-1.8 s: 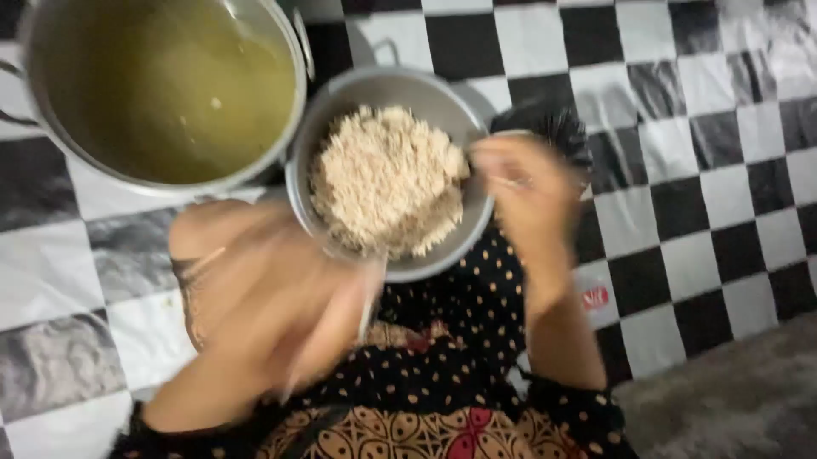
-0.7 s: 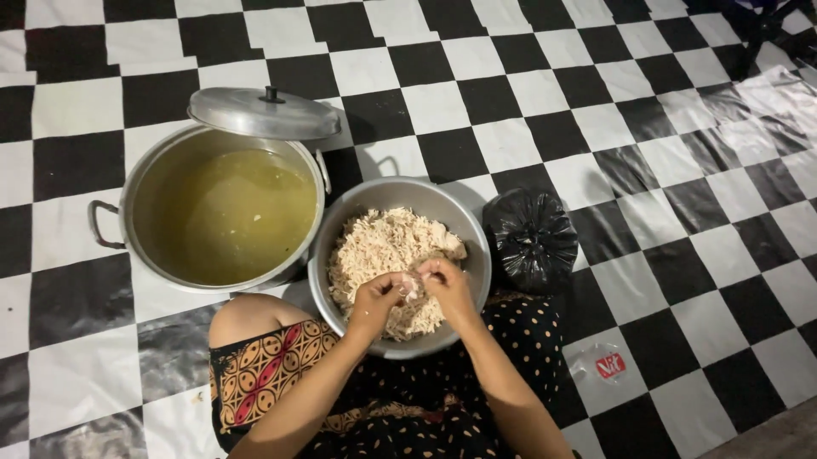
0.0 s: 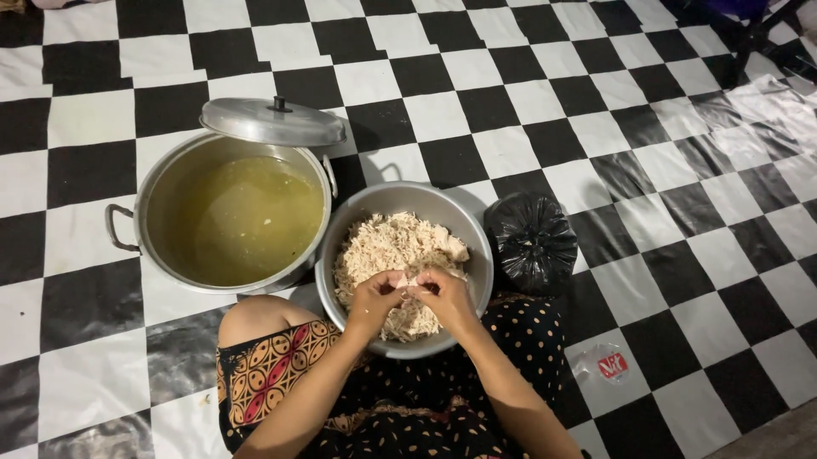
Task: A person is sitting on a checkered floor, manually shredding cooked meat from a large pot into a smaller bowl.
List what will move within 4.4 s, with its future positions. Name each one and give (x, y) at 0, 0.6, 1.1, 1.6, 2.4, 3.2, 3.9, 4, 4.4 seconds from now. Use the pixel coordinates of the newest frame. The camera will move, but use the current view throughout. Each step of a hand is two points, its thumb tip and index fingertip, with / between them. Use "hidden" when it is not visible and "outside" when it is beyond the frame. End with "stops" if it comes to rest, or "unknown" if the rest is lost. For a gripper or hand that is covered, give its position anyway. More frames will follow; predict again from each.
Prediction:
piece of cooked chicken: (407, 282) (403, 288) (402, 286) (398, 290) (404, 287) (408, 287) (422, 248) (430, 247) (467, 257)
left hand: (408, 291)/(401, 277) (394, 292)/(397, 264) (402, 296)/(393, 269) (399, 287)/(394, 268) (401, 289)/(388, 266) (402, 290)/(388, 265) (418, 254)/(406, 215) (423, 250)/(416, 214) (438, 265)/(437, 260)
right hand: (417, 287)/(419, 280) (406, 291)/(403, 278) (413, 292)/(412, 278) (429, 282)/(421, 274) (415, 291)/(416, 281) (418, 291)/(413, 279) (430, 256)/(421, 241) (431, 256)/(433, 242) (469, 262)/(468, 255)

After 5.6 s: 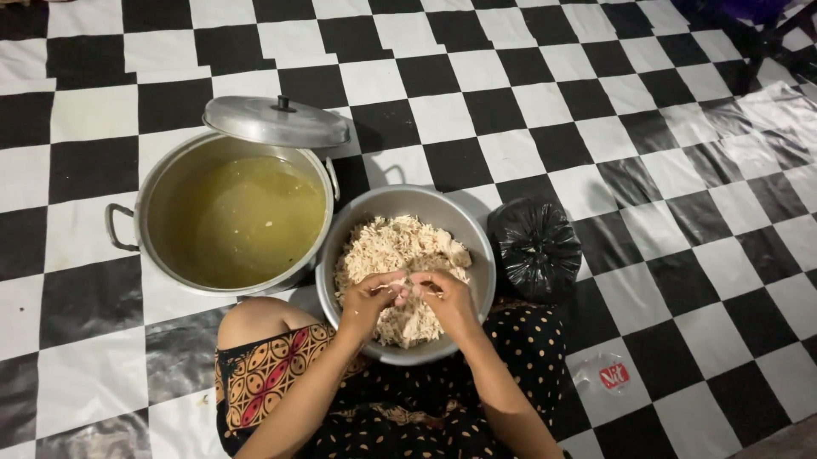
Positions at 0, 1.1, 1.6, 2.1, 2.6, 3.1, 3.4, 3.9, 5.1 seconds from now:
piece of cooked chicken: (407, 286) (412, 291) (449, 291) (407, 298) (395, 288) (398, 285) stops
left hand: (396, 292)/(396, 277) (405, 292)/(396, 260) (400, 313)/(401, 312) (408, 296)/(409, 293) (405, 302)/(400, 283) (408, 299)/(398, 275) (405, 301)/(400, 277) (407, 297)/(404, 272) (398, 292)/(401, 275)
right hand: (415, 287)/(414, 276) (420, 294)/(419, 281) (447, 293)/(443, 288) (434, 300)/(429, 287) (426, 288)/(421, 280) (430, 292)/(423, 284) (431, 292)/(422, 284) (416, 298)/(411, 287) (440, 289)/(431, 282)

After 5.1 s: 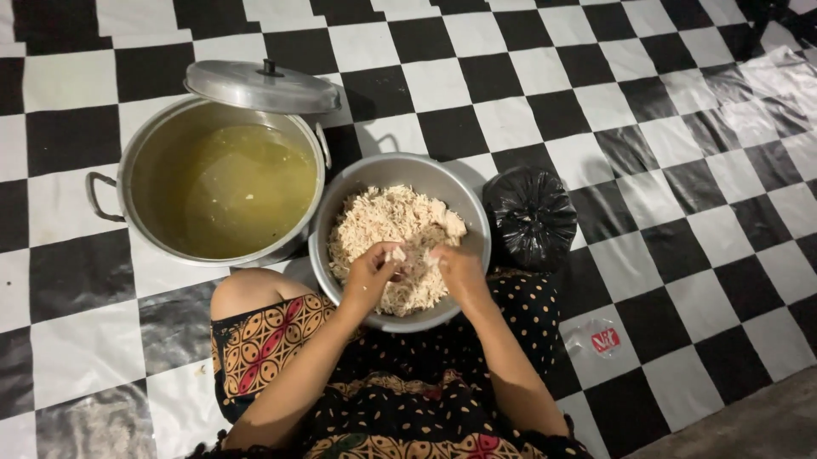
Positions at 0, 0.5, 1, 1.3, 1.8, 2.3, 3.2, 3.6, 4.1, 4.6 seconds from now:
piece of cooked chicken: (398, 255) (410, 264) (410, 263) (404, 261) (404, 259) (404, 258) (398, 258) (409, 257) (435, 224) (413, 258)
left hand: (397, 264)/(400, 246) (401, 268)/(401, 256) (406, 266)/(407, 255) (408, 270)/(408, 255) (404, 270)/(401, 241) (400, 270)/(401, 239) (405, 271)/(391, 229) (403, 263)/(389, 220) (434, 233)/(422, 179) (402, 255)/(406, 257)
right hand: (439, 260)/(430, 253) (433, 260)/(424, 251) (426, 261)/(418, 251) (423, 265)/(416, 256) (424, 265)/(412, 253) (415, 262)/(410, 250) (426, 264)/(422, 253) (422, 262)/(417, 250) (442, 232)/(439, 216) (420, 269)/(422, 255)

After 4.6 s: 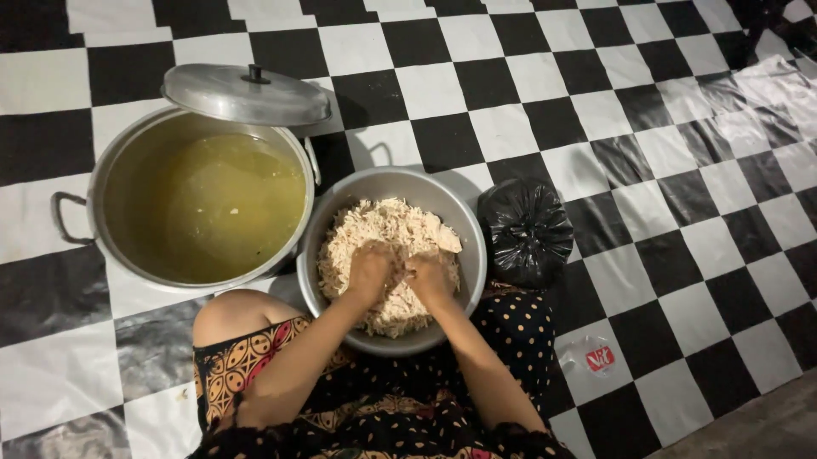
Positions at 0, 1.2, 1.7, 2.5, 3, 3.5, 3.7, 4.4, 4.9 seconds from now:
chunk of cooked chicken: (448, 240) (445, 229) (414, 236) (384, 264) (385, 268) stops
left hand: (389, 266)/(393, 267) (432, 228)/(436, 215) (408, 251)/(400, 230) (386, 273)/(378, 241) (390, 268)/(379, 237) (394, 271)/(377, 231) (390, 271)/(374, 227) (387, 269)/(367, 226) (383, 265)/(357, 217)
right hand: (408, 279)/(410, 264) (436, 255)/(449, 240) (405, 255)/(412, 229) (402, 271)/(404, 256) (402, 271)/(402, 259) (423, 256)/(417, 245) (402, 272)/(401, 259) (422, 260)/(410, 252) (398, 262)/(396, 257)

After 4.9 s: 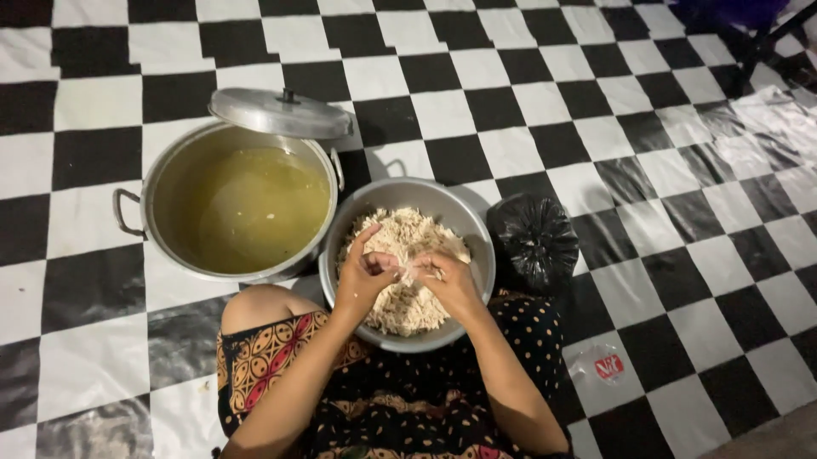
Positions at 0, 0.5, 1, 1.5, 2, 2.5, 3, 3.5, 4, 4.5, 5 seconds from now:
chunk of cooked chicken: (405, 269) (403, 274) (403, 272) (402, 272) (399, 269) (434, 264) (416, 269) (449, 269) (398, 276) (406, 271) (403, 267)
left hand: (401, 271)/(378, 227) (401, 276)/(382, 230) (400, 276)/(383, 232) (398, 274)/(377, 231) (393, 275)/(371, 227) (376, 295)/(375, 289) (409, 277)/(405, 269) (408, 284)/(405, 286) (396, 281)/(398, 276) (396, 282)/(393, 271) (396, 284)/(394, 261)
right hand: (416, 268)/(413, 264) (412, 277)/(412, 266) (414, 269)/(411, 257) (428, 268)/(417, 260) (407, 276)/(403, 264) (431, 270)/(422, 260) (435, 266)/(426, 257) (449, 273)/(442, 265) (445, 278)/(442, 265) (431, 268)/(425, 261) (420, 273)/(419, 258)

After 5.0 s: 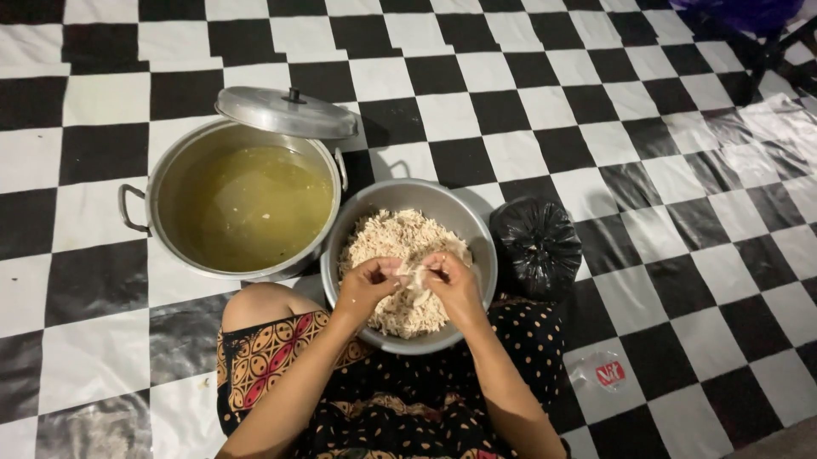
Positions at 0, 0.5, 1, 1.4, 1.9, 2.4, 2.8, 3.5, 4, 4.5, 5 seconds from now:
chunk of cooked chicken: (408, 270) (399, 269) (406, 272) (407, 272) (407, 268) (409, 275) (409, 278) (406, 271) (400, 274) (417, 275) (424, 279)
left hand: (401, 287)/(399, 264) (401, 282)/(393, 257) (403, 286)/(398, 258) (404, 282)/(403, 263) (406, 280)/(400, 253) (403, 282)/(399, 254) (404, 284)/(397, 247) (396, 274)/(389, 237) (388, 278)/(387, 276) (412, 283)/(410, 275) (417, 291)/(416, 292)
right hand: (426, 277)/(425, 262) (429, 276)/(424, 267) (420, 284)/(419, 271) (415, 285)/(415, 273) (415, 282)/(419, 269) (420, 283)/(418, 273) (415, 286)/(414, 273) (410, 279)/(406, 265) (425, 285)/(417, 273) (421, 280)/(420, 271) (442, 291)/(441, 276)

